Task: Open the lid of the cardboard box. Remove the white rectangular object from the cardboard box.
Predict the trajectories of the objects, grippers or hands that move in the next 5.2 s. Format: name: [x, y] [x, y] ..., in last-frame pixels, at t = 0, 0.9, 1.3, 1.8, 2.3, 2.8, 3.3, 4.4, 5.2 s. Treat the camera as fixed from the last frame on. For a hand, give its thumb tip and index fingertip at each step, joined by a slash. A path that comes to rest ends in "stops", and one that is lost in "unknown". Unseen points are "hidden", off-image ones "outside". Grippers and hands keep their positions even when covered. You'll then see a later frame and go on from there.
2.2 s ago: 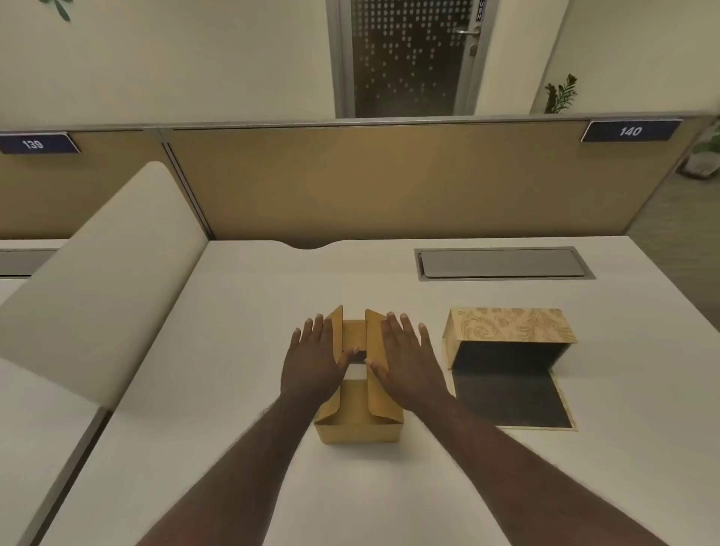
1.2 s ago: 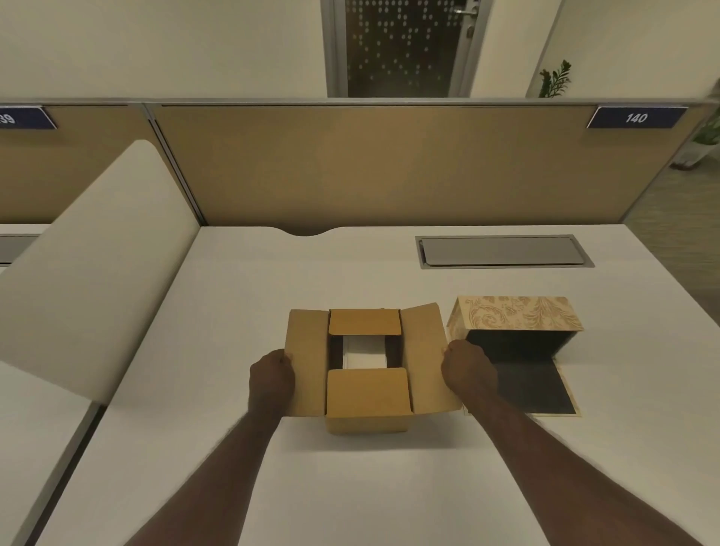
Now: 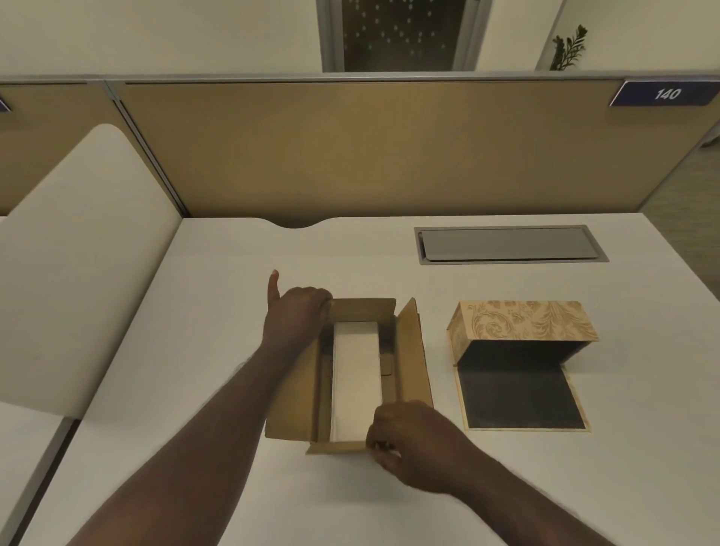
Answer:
white rectangular stack of tissues: [357, 381] [357, 381] [358, 378] [359, 380] [361, 380] [363, 380] [362, 380] [364, 370] [390, 346]
left hand: [325, 298]/[326, 302] [338, 307]/[328, 280] [360, 363]/[335, 358] [356, 360]/[346, 381] [366, 354]/[350, 383] [371, 356]/[352, 384] [362, 349]/[352, 382] [359, 336]/[369, 364] [383, 313]/[390, 325]
right hand: [369, 443]/[362, 440] [353, 404]/[362, 377] [366, 362]/[381, 372] [369, 366]/[375, 382] [371, 367]/[378, 381] [372, 368]/[375, 382] [373, 366]/[375, 382] [372, 347]/[370, 365] [392, 314]/[380, 323]

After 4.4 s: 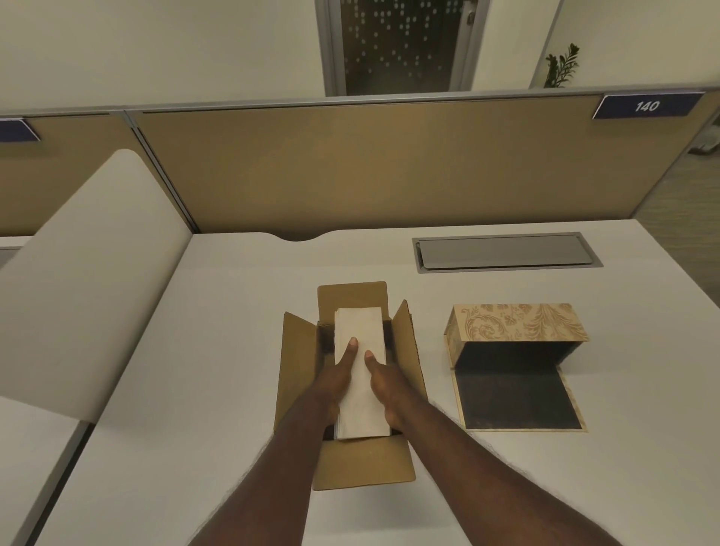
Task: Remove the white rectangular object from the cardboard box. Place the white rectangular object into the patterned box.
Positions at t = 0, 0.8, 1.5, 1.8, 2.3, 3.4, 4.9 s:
white rectangular stack of tissues: [361, 370] [379, 338] [546, 354] [583, 372] [570, 399] [536, 385] [518, 374]
left hand: [356, 338]/[366, 365] [374, 312]/[382, 324] [545, 318]/[538, 331] [588, 337]/[578, 350] [579, 374]/[556, 390] [496, 379]/[469, 376] [481, 365]/[446, 363]
right hand: [369, 349]/[368, 367] [382, 312]/[374, 323] [554, 324]/[527, 326] [588, 319]/[558, 320] [576, 361]/[556, 356] [587, 383]/[575, 382] [560, 367]/[553, 379]

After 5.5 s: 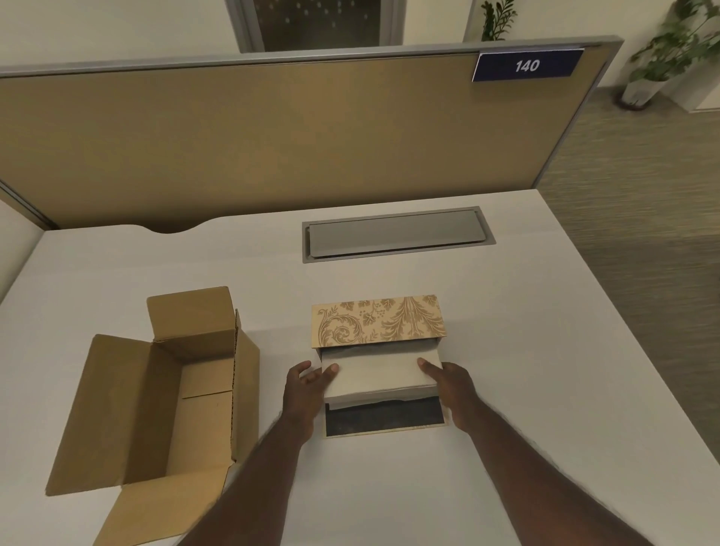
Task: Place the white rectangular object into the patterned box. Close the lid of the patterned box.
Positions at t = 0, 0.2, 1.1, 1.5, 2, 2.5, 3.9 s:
white rectangular stack of tissues: [379, 376] [379, 375] [377, 393] [379, 392] [378, 399] [379, 408] [385, 386]
floral patterned tissue box: [378, 330] [378, 330] [375, 354] [377, 357] [377, 362] [383, 368] [385, 392]
left hand: [338, 366]/[312, 360] [342, 370]/[301, 327] [353, 390]/[319, 329] [358, 402]/[317, 328] [358, 397]/[318, 344] [351, 401]/[334, 376] [347, 437]/[334, 409]
right hand: [417, 359]/[431, 362] [414, 362]/[450, 316] [425, 376]/[433, 319] [403, 407]/[431, 317] [403, 394]/[432, 331] [411, 393]/[428, 361] [426, 433]/[434, 405]

